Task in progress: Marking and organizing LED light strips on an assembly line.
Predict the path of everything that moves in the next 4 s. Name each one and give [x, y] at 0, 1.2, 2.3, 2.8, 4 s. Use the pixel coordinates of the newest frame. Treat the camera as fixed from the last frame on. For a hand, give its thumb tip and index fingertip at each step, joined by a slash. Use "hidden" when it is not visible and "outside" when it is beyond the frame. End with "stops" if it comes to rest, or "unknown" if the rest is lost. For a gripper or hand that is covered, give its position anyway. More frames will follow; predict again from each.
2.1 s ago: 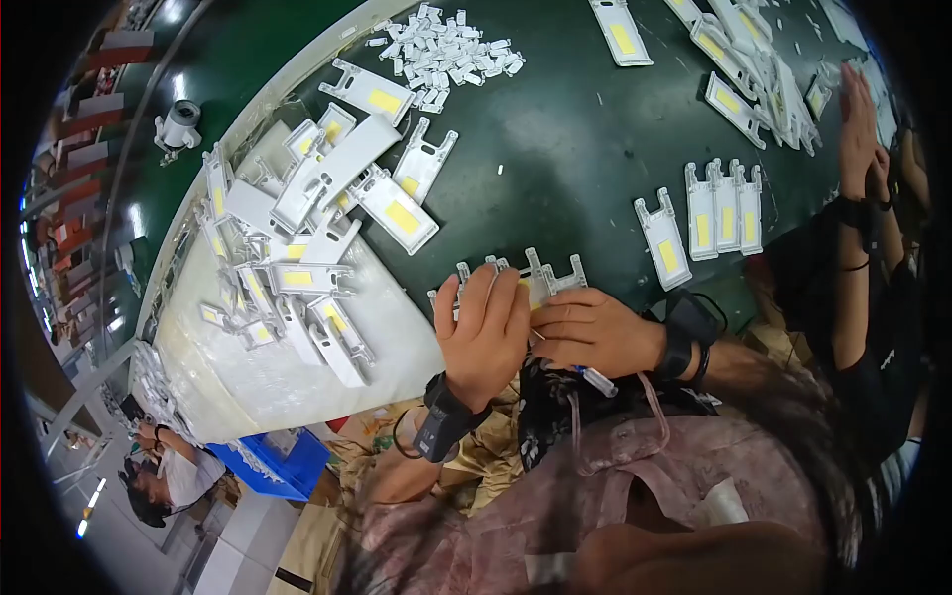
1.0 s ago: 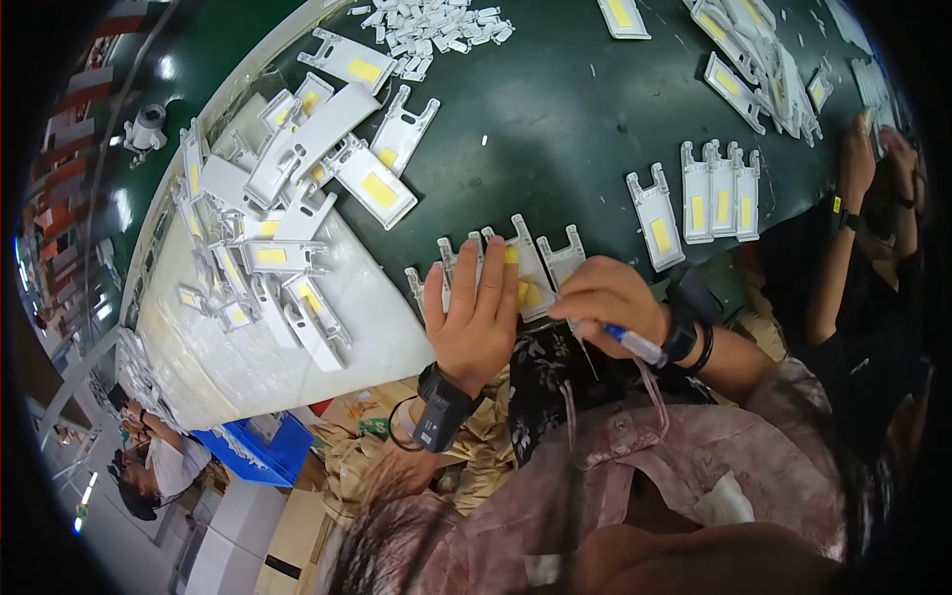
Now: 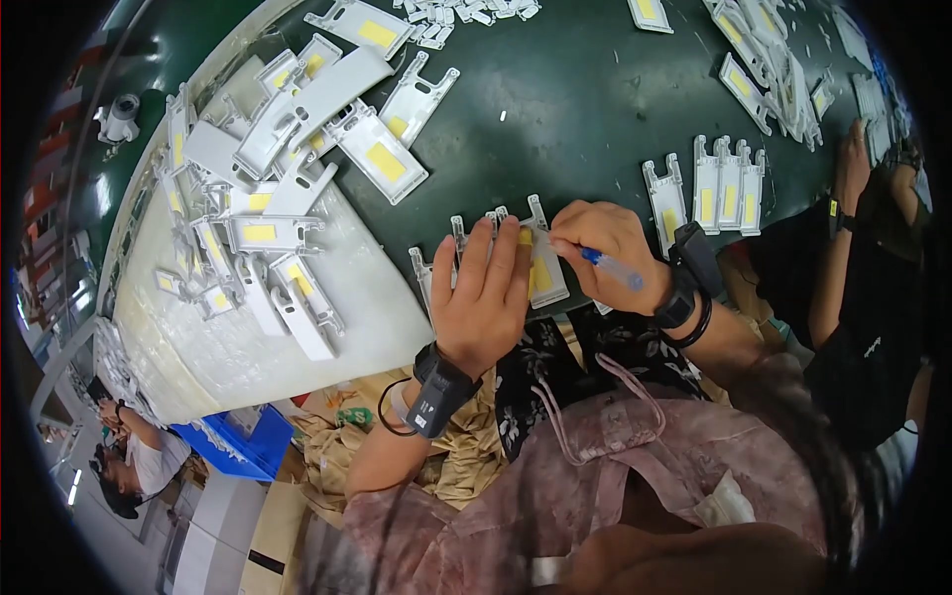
blue and clear screwdriver: [601, 262] [586, 260] [579, 339] [644, 294] [650, 321]
white LED panel with yellow strip: hidden hidden [588, 235] [638, 203] [677, 198]
white LED panel with yellow strip: [540, 262] [541, 266] [530, 248] [607, 202] [640, 185]
white LED panel with yellow strip: [476, 250] [476, 250] [482, 257] [570, 228] [605, 223]
white LED panel with yellow strip: [431, 280] [431, 280] [430, 283] [530, 253] [557, 262]
white LED panel with yellow strip: [666, 205] [666, 205] [666, 205] [687, 195] [707, 190]
left hand: [516, 271]/[516, 244] [511, 276]/[521, 246] [494, 304]/[490, 260] [591, 269]/[583, 226] [494, 115]/[512, 89]
right hand: [553, 243]/[557, 238] [531, 255]/[536, 249] [550, 325]/[527, 303] [613, 267]/[602, 249] [605, 289]/[606, 275]

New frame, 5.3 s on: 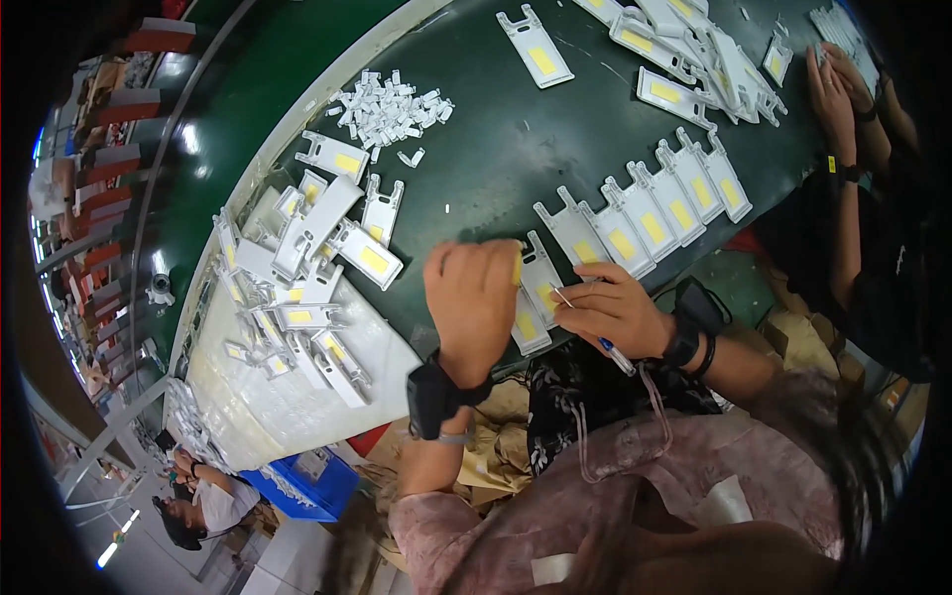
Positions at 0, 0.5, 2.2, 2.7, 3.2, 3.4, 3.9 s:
blue and clear screwdriver: [610, 350] [609, 348] [615, 269] [604, 280] [608, 265] [598, 261] [593, 270]
left hand: [500, 273]/[508, 246] [524, 280]/[525, 261] [541, 306]/[537, 264] [544, 304]/[535, 264] [539, 308]/[545, 268] stops
right hand: [575, 323]/[563, 316] [571, 324]/[562, 316] [568, 259]/[567, 257] [560, 261]/[559, 260] [556, 261]/[557, 257] [545, 263]/[549, 257] [542, 265]/[548, 265]

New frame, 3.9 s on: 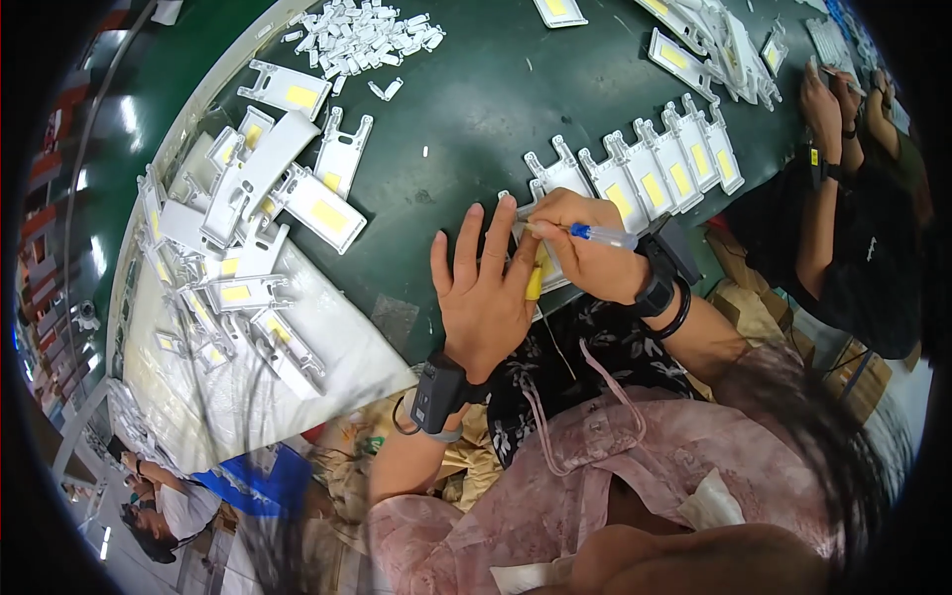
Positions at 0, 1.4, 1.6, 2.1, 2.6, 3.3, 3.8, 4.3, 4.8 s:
blue and clear screwdriver: [591, 234] [630, 255] [627, 254] [624, 250] [625, 247] [589, 342] [583, 337] stops
white LED panel with yellow strip: [541, 253] [535, 227] stops
small white plastic clip: hidden [363, 81] [329, 82] [446, 194] [441, 197] [470, 223] hidden hidden hidden
left hand: [524, 272]/[529, 228] [368, 107]/[362, 89] [342, 99]/[336, 84] [435, 215]/[440, 198] [431, 230]/[431, 198] [454, 253]/[461, 226] [490, 277]/[492, 262] [496, 282]/[495, 272] [490, 274]/[493, 260]
right hand: [533, 226]/[537, 226] [569, 242]/[571, 236] [566, 243]/[568, 238] [566, 241]/[568, 234] [566, 238]/[569, 234] [539, 328]/[523, 318] stops

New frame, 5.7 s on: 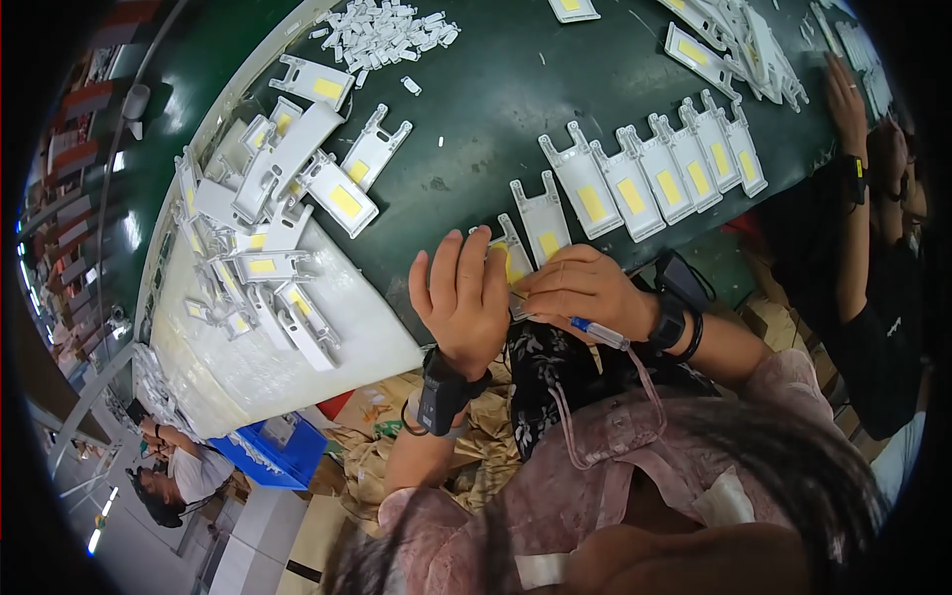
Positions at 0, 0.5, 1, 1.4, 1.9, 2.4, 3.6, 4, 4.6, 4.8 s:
blue and clear screwdriver: [589, 327] [593, 308] [598, 286] [587, 251] [573, 266] [572, 263] [537, 278] [629, 252] [696, 164] [705, 130]
white LED panel with yellow strip: [628, 190] [628, 190] [628, 190] [628, 190] [628, 190] [628, 190] [628, 190] [606, 184] [666, 125] [677, 123]
white LED panel with yellow strip: [585, 186] [585, 186] [585, 186] [585, 186] [585, 186] [585, 186] [585, 186] [585, 186] [653, 138] [662, 133]
white LED panel with yellow strip: [543, 220] [543, 220] [543, 220] [543, 220] [543, 220] [543, 220] [543, 220] [543, 220] [659, 174] [705, 141]
white LED panel with yellow strip: [509, 265] [509, 265] [513, 274] [508, 276] [501, 276] [497, 278] [504, 291] [515, 288] [634, 193] [676, 144]
white LED panel with yellow strip: [662, 177] [662, 177] [662, 177] [662, 177] [662, 177] [662, 177] [662, 177] [640, 173] [691, 143] [706, 135]
white LED panel with yellow strip: [693, 168] [693, 168] [693, 168] [693, 168] [693, 168] [693, 168] [693, 168] [677, 165] [719, 142] [730, 136]
white LED panel with yellow strip: [716, 150] [716, 150] [716, 150] [716, 150] [716, 150] [716, 150] [716, 150] [701, 154] [738, 135] [748, 130]
white LED panel with yellow strip: [744, 155] [744, 155] [744, 155] [744, 155] [744, 155] [744, 155] [744, 155] [732, 160] [749, 133] [759, 130]
left hand: [492, 267]/[498, 252] [490, 270]/[493, 259] [494, 287]/[498, 261] [496, 287]/[498, 260] [494, 288]/[495, 261] [489, 286]/[492, 265] [483, 292]/[485, 266] [538, 286]/[511, 232] [640, 208]/[628, 149] [665, 181]/[655, 127]

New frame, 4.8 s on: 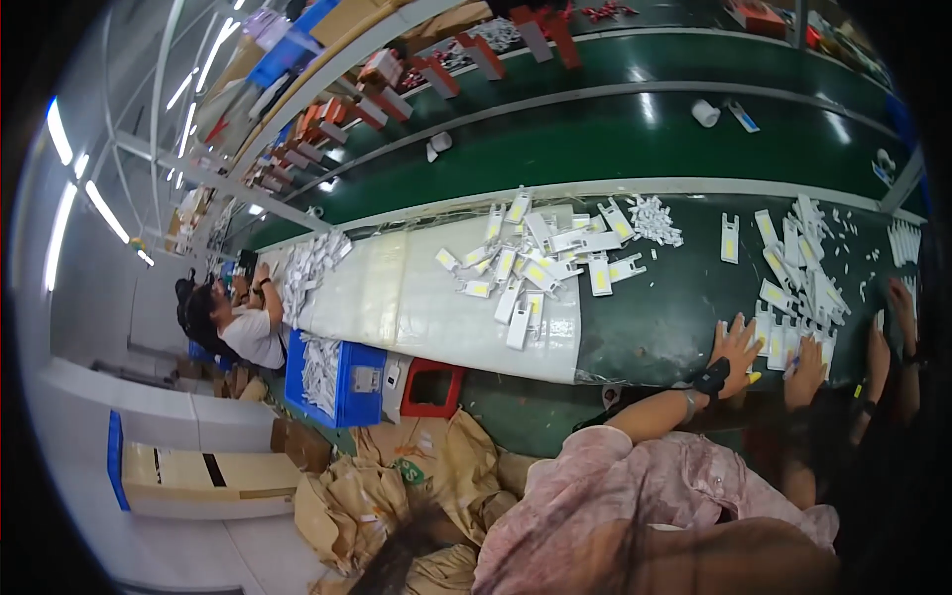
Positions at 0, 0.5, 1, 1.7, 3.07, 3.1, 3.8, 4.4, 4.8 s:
blue and clear screwdriver: [790, 366] [778, 381] [732, 366] [656, 324] [668, 369] [667, 369] [660, 370] [679, 373] [681, 374]
white LED panel with yellow strip: [776, 347] [753, 344] stops
white LED panel with yellow strip: [760, 339] [737, 346] stops
white LED panel with yellow strip: [779, 341] [799, 338] stops
white LED panel with yellow strip: [623, 269] [623, 269] [623, 269] [644, 311] [681, 332] [681, 331] [683, 335] [698, 333] [698, 333]
white LED panel with yellow strip: [599, 277] [599, 277] [599, 277] [606, 275] [661, 324] [661, 323] [665, 328] [678, 329] [678, 329]
white LED panel with yellow strip: hidden hidden hidden hidden [641, 308] [641, 308] [646, 313] [658, 317] [659, 317]
white LED panel with yellow strip: hidden hidden hidden hidden hidden hidden [628, 268] [635, 319] [641, 319]
left hand: [750, 378]/[758, 341] [662, 388]/[665, 365] [625, 322]/[625, 293] [594, 311]/[608, 297] [618, 348]/[632, 341] [619, 352]/[633, 344] [616, 316]/[632, 305] [627, 359]/[636, 333] [620, 340]/[632, 315]
right hand: [797, 358]/[806, 339] [777, 372]/[782, 358] [722, 354]/[723, 344] [655, 308]/[648, 303] [651, 361]/[654, 343] [650, 361]/[653, 342] [649, 361]/[649, 346] [667, 364]/[663, 349] [670, 367]/[664, 350]

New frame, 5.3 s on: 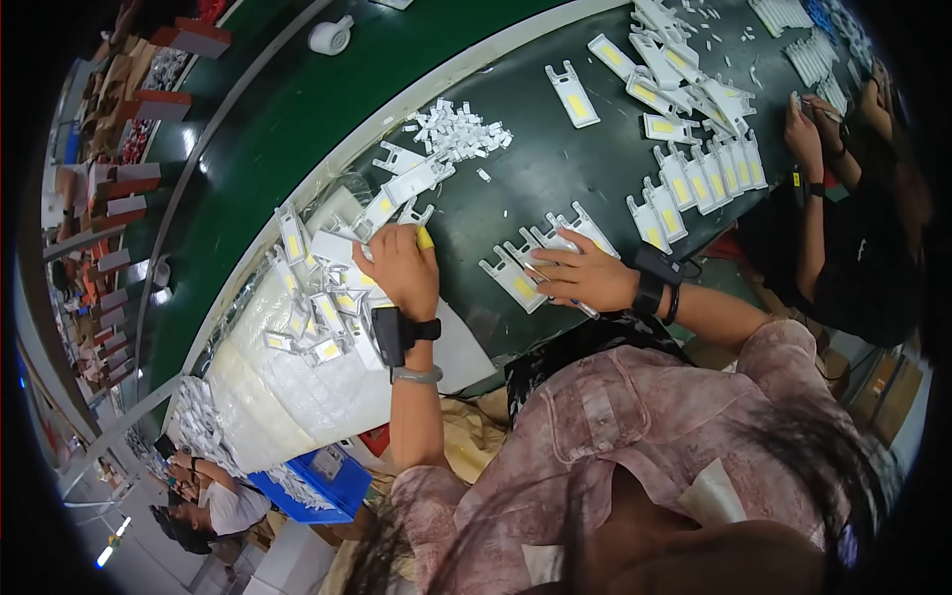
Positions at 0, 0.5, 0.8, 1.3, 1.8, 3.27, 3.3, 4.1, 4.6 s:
blue and clear screwdriver: [580, 305] [571, 306] [574, 306] [581, 302] [579, 304] [590, 304] [594, 304] [607, 300] [618, 288]
white LED panel with yellow strip: hidden hidden hidden [493, 293] [484, 299] [500, 292] [499, 292] [498, 298] [511, 301]
white LED panel with yellow strip: hidden hidden hidden [407, 268] [407, 268] [473, 312] [472, 312] [480, 315] [491, 318]
left hand: [422, 245]/[416, 229] [412, 241]/[400, 224] [402, 235]/[389, 223] [512, 312]/[504, 302] [504, 319]/[479, 302] [511, 326]/[480, 300] [513, 325]/[480, 299] [538, 315]/[533, 290] [436, 227]/[421, 196]
right hand: [559, 296]/[542, 288] [547, 296]/[537, 289] [550, 296]/[539, 289] [562, 290]/[545, 284] [559, 292]/[545, 285] [565, 292]/[552, 284] [568, 292]/[554, 283] [584, 288]/[575, 281] [593, 286]/[587, 270]

